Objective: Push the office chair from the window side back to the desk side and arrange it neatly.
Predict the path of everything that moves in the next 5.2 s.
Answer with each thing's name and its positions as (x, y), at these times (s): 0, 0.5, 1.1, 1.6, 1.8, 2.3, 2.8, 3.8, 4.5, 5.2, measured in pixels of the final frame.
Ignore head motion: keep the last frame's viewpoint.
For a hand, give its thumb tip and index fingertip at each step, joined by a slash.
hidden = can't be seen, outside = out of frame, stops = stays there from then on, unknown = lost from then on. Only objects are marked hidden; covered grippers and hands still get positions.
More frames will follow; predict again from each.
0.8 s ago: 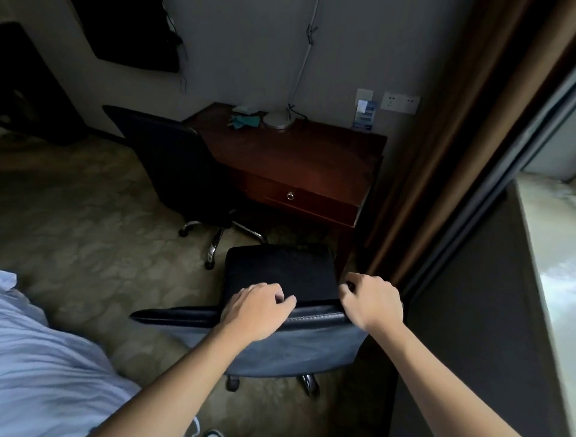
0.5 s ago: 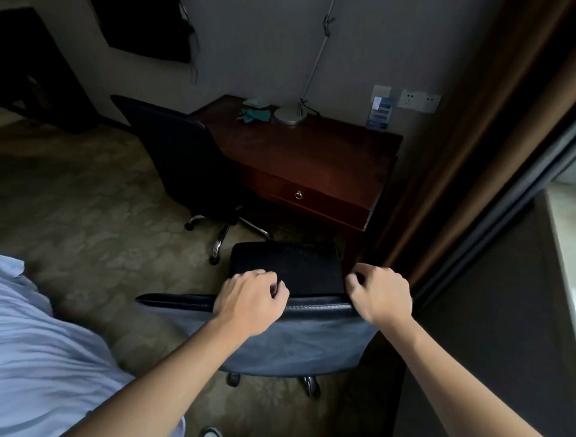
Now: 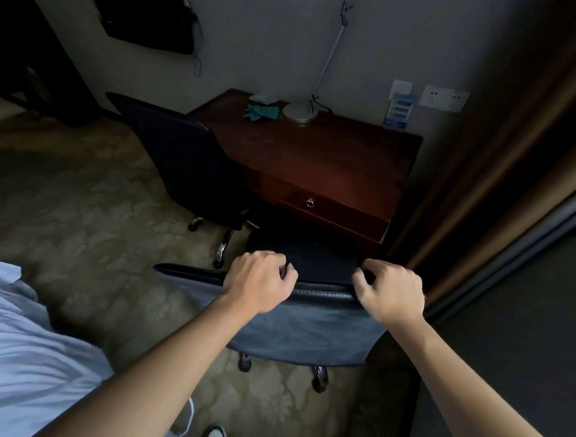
black leather office chair: (292, 315) (240, 236) (252, 217) (254, 237) (236, 243) (228, 241) (239, 215) (254, 201) (260, 182) (285, 168)
left hand: (290, 263)/(270, 278) (253, 196)/(239, 206) (286, 178)/(278, 186) (278, 195)/(269, 204) (225, 200)/(224, 208) (226, 190)/(222, 206) (239, 197)/(245, 183) (261, 185)/(247, 173) (270, 166)/(257, 157) (293, 158)/(282, 147)
right hand: (362, 268)/(373, 288) (303, 220)/(306, 236) (338, 193)/(341, 208) (337, 215)/(339, 229) (311, 233)/(313, 249) (304, 227)/(303, 239) (310, 191)/(310, 211) (337, 175)/(335, 192) (340, 156)/(337, 174) (358, 150)/(353, 164)

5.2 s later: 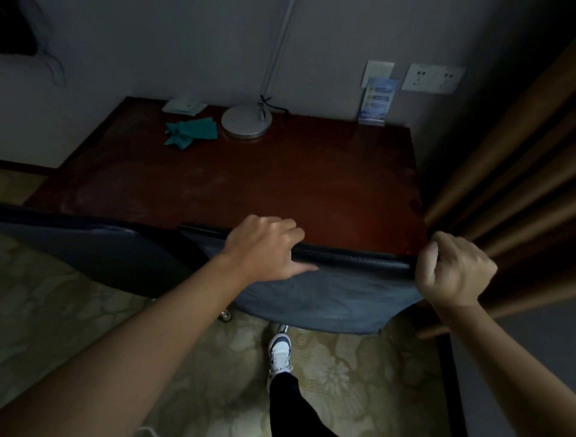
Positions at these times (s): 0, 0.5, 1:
black leather office chair: (311, 290) (321, 294) (346, 316)
left hand: (318, 267)/(287, 246) (321, 269)/(295, 240) (325, 286)/(295, 259)
right hand: (439, 239)/(436, 264) (437, 240)/(437, 263) (437, 256)/(441, 276)

